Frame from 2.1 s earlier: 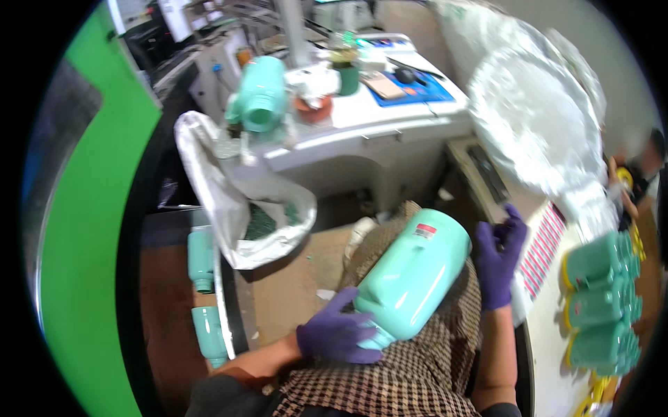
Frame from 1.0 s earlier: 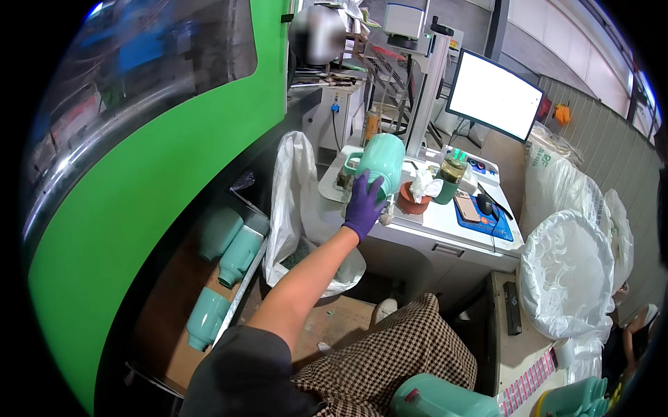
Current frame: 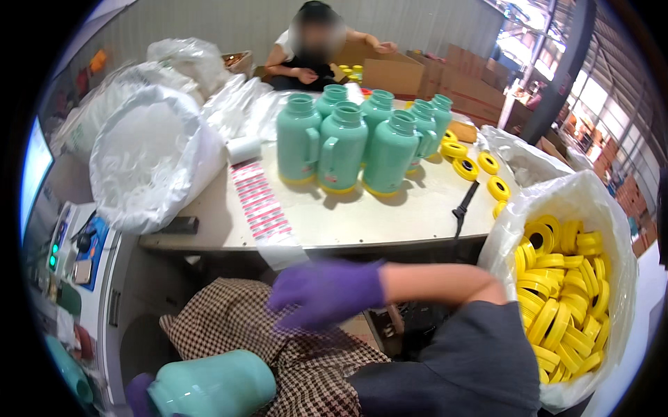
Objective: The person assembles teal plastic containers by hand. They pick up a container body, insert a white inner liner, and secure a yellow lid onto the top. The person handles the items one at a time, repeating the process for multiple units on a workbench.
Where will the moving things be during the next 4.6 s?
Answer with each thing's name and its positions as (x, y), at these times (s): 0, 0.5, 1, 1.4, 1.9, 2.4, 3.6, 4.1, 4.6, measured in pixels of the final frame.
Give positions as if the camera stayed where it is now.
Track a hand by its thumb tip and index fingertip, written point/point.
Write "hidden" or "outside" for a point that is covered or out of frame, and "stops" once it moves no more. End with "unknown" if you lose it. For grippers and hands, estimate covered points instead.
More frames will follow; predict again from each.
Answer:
teal plastic container with handle: (211, 386) (173, 336) (161, 338) (182, 337) (135, 348) (145, 350) (345, 195) (400, 139) (395, 141)
yellow round lid: hidden hidden hidden (438, 112) (122, 302) (162, 300) (298, 242) hidden hidden
left hand: (173, 412)/(146, 379) (126, 384)/(127, 370) (173, 385)/(149, 384) (158, 396)/(157, 381) (159, 396)/(161, 384) (147, 399)/(146, 386) (247, 306)/(240, 276) (190, 381)/(189, 373) outside
right hand: (295, 331)/(274, 313) (554, 208)/(566, 207) (547, 219)/(557, 220) (478, 120)/(470, 100) (199, 295)/(185, 265) (229, 285)/(212, 267) (357, 215)/(373, 207) (399, 155)/(406, 149) (272, 213)/(271, 195)

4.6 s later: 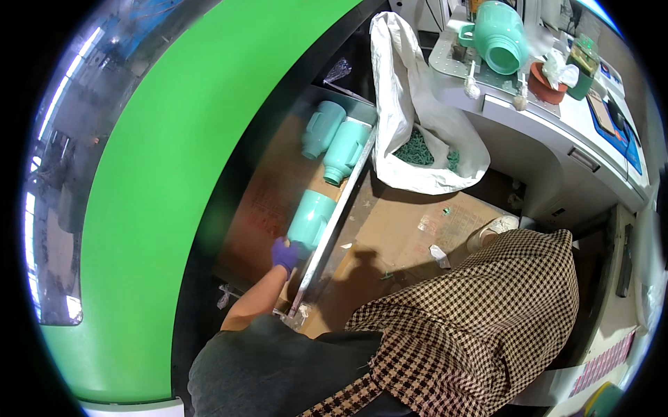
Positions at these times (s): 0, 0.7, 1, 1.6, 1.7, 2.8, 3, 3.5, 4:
teal plastic container with handle: (310, 221) (321, 196) (354, 172) (526, 277) (536, 286) (505, 267) (520, 269) (534, 273) (559, 281)
small teal plastic scrap: hidden (317, 203) (351, 170) hidden hidden hidden hidden hidden hidden
left hand: (299, 239)/(297, 241) (323, 213)/(313, 189) (358, 184)/(345, 150) (493, 316)/(516, 313) (496, 321)/(523, 314) (471, 286)/(463, 268) (481, 290)/(474, 270) (487, 292)/(491, 270) (504, 292)/(527, 240)
right hand: (585, 396)/(595, 403) (542, 338)/(548, 334) (519, 337)/(534, 326) (468, 314)/(479, 305) (468, 318)/(487, 303) (581, 235)/(594, 216) unknown

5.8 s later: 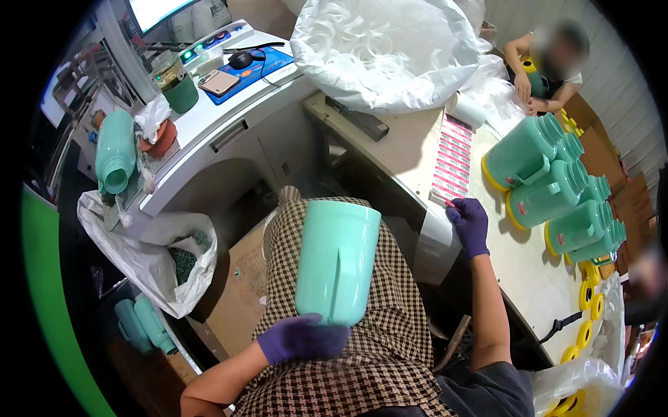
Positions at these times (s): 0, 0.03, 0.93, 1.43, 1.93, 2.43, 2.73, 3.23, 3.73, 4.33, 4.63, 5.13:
teal plastic container with handle: (116, 150) (116, 150) (116, 150) (116, 150) (120, 151) (353, 277) (333, 307) (279, 299) (268, 257) (287, 238) (268, 206) (278, 261)
teal plastic container with handle: (337, 264) (338, 263) (333, 261) (252, 283) (104, 294) (115, 150) stops
yellow round lid: (549, 240) (549, 240) (549, 240) (549, 240) (549, 240) (549, 240) (549, 240) (549, 240) (549, 240) (549, 240) hidden (410, 185)
small red and white sticker: (451, 204) (452, 204) (351, 231) hidden hidden hidden hidden hidden hidden hidden hidden hidden
left hand: (318, 325)/(335, 322) (316, 323)/(333, 319) (322, 327)/(344, 336) (252, 346)/(206, 324) (135, 350)/(116, 355) (145, 169)/(122, 164) (140, 164)/(113, 158) (244, 317)/(235, 228) (186, 242)/(191, 227) (205, 258)/(222, 243) (189, 249)/(205, 235) (215, 265)/(228, 255)
right hand: (449, 212)/(455, 205) (450, 210)/(456, 204) (358, 221)/(359, 226) (312, 178)/(303, 149) (145, 178)/(134, 171) (423, 298)/(428, 272) (410, 315)/(417, 293) (337, 342)/(321, 310) (586, 385)/(588, 401) (578, 377)/(579, 386) (613, 344)/(619, 347) (406, 235)/(413, 171)

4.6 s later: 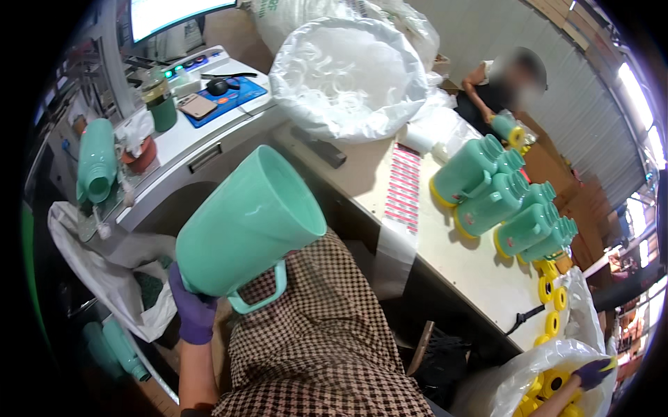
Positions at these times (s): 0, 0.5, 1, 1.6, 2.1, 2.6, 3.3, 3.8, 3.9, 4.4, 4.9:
teal plastic container with handle: (248, 227) (276, 264) (258, 271) (439, 262) (527, 250) (517, 230) stops
teal plastic container with handle: (125, 349) (125, 349) (125, 349) (125, 349) (125, 349) (125, 349) (169, 332) (236, 302) (240, 302) (212, 284) (214, 272)
yellow round lid: (608, 365) (374, 210) (369, 234) (441, 282) hidden hidden (491, 250) stops
yellow round lid: (608, 365) (366, 209) (360, 233) hidden hidden hidden (491, 250) stops
left hand: (172, 265)/(187, 253) (203, 279)/(215, 269) (185, 297)/(189, 277) (404, 270)/(401, 226) (344, 301)/(350, 277) (139, 357)/(137, 355) unknown
right hand: (586, 329)/(594, 331) (380, 240)/(382, 193) (356, 266)/(356, 228) (416, 322)/(465, 269) (499, 261)/(526, 265) (511, 248)/(530, 243) (347, 283)/(335, 267) (253, 339)/(236, 315) (256, 337)/(238, 314) (263, 311)/(255, 303) (297, 312)/(294, 308)

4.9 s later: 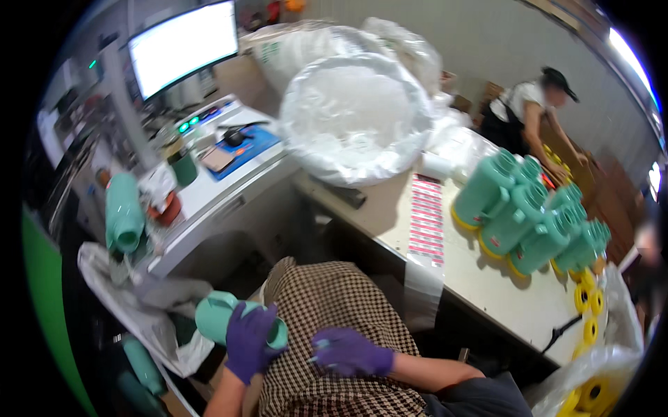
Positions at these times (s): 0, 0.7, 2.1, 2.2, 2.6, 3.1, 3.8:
teal plastic container with handle: (238, 321) (239, 375) (255, 334) (258, 330) (245, 330) (254, 316) (336, 314)
left hand: (290, 349)/(274, 313) (269, 390)/(247, 387) (278, 356)/(229, 309) (281, 355)/(238, 311) (296, 362)/(269, 326) (299, 358)/(302, 335) (348, 379)/(375, 380)
right hand: (321, 356)/(318, 352) (207, 319)/(183, 302) (259, 359)/(256, 352) (260, 353)/(258, 350) (279, 361)/(267, 354) (329, 347)/(317, 345) (444, 260)/(447, 256)

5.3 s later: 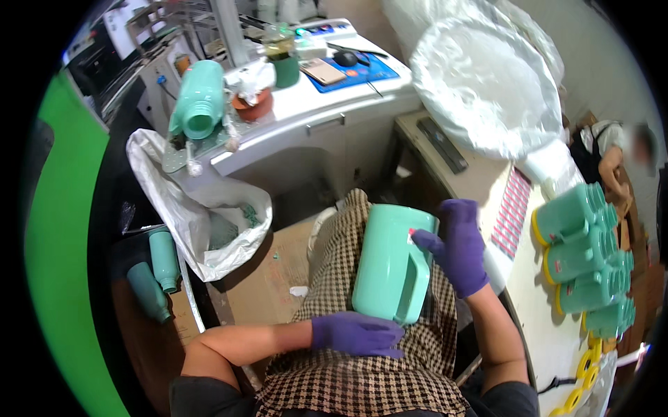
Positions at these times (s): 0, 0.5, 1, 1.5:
teal plastic container with handle: (200, 98) (205, 94) (362, 248) (413, 316)
teal plastic container with handle: (395, 265) (179, 259) (175, 111) (211, 88)
left hand: (379, 336)/(402, 348) (191, 333)/(155, 322) (204, 153)/(172, 146) (243, 119)/(209, 105)
right hand: (427, 230)/(443, 214) (242, 128)/(226, 123) (442, 275)/(444, 254) (473, 343)/(477, 320)

